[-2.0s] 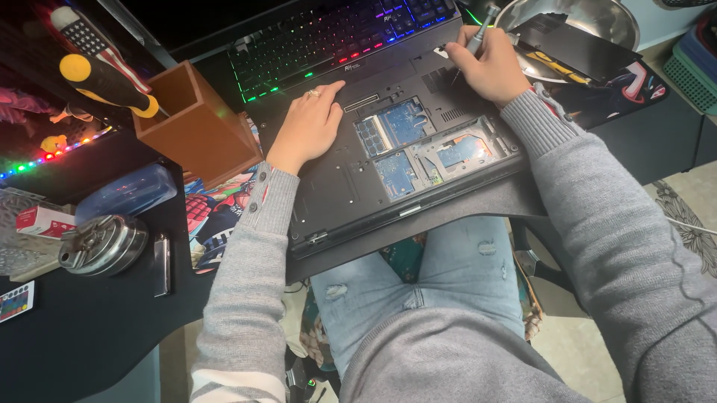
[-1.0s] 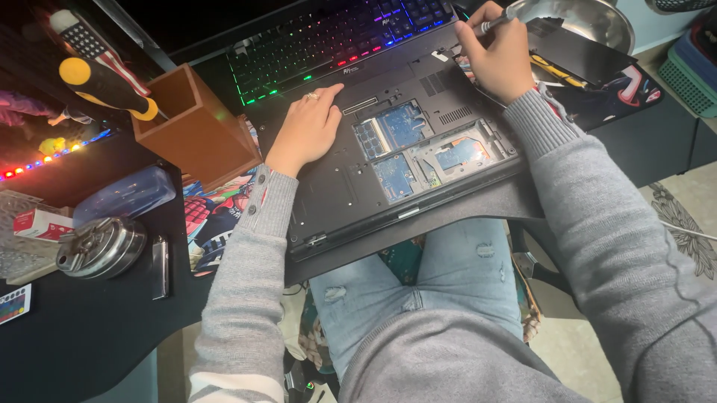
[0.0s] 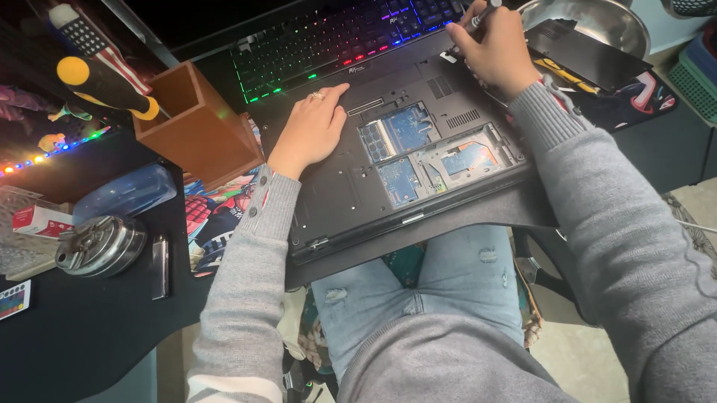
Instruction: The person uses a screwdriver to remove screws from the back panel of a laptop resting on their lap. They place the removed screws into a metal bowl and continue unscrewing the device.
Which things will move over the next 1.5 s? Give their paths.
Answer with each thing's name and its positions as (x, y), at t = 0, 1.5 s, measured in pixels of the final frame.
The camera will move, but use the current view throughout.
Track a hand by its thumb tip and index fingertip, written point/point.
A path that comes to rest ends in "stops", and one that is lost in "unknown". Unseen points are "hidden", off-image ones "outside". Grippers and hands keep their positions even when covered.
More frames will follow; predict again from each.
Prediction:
left hand: (336, 108)/(346, 87) (380, 58)/(402, 17)

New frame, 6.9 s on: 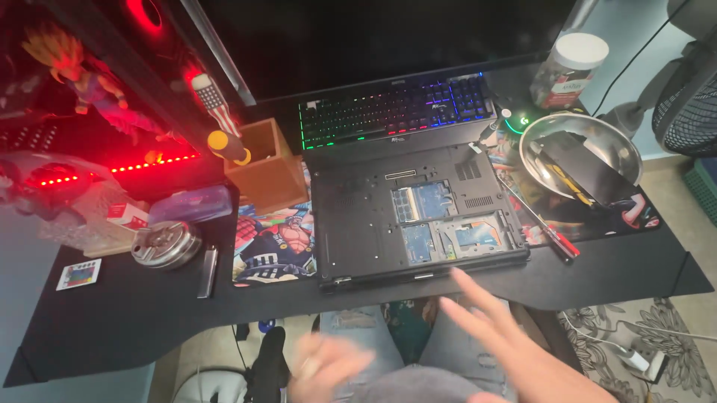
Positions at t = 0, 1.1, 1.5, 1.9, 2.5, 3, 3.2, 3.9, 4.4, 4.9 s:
silver precision screwdriver: (491, 129) (491, 129) (491, 129) (491, 129) (491, 129) (486, 114) (474, 114) (425, 132) stops
left hand: (356, 400)/(386, 341) (438, 189)/(447, 160) (431, 176)/(443, 141) (421, 164)/(431, 139) (383, 160)/(382, 168) (372, 149)/(363, 174) (376, 148)/(357, 171) (376, 155)/(360, 180) stops
right hand: (468, 391)/(439, 306) (387, 98)/(405, 79) (398, 82)/(424, 70) (393, 83)/(414, 62) (536, 140)/(520, 147) (480, 120)/(498, 126) (485, 118)/(499, 134) (444, 153)/(444, 155) stops

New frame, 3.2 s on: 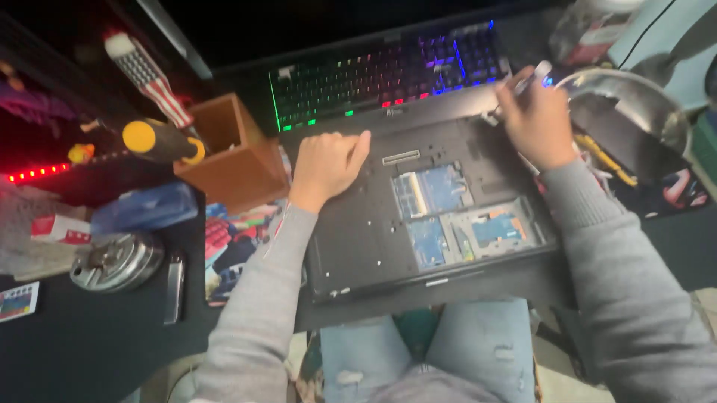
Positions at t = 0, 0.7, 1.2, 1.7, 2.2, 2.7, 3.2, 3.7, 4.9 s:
silver precision screwdriver: (521, 86) (443, 123) (436, 124) (440, 125) (450, 122) (446, 132) (450, 137) (462, 134) (455, 131)
left hand: (365, 138)/(343, 168) (365, 147)/(349, 179) (363, 145)/(344, 178) (363, 147)/(347, 180) (363, 148)/(346, 180) (364, 148)/(348, 180) (409, 173)/(443, 145) (396, 156)/(412, 129) (388, 161)/(376, 181)
right hand: (499, 89)/(517, 109) (451, 139)/(450, 141) (449, 144)/(449, 147) (450, 145)/(449, 149) (453, 143)/(456, 150) (453, 151)/(457, 159) (452, 155)/(457, 168) stops

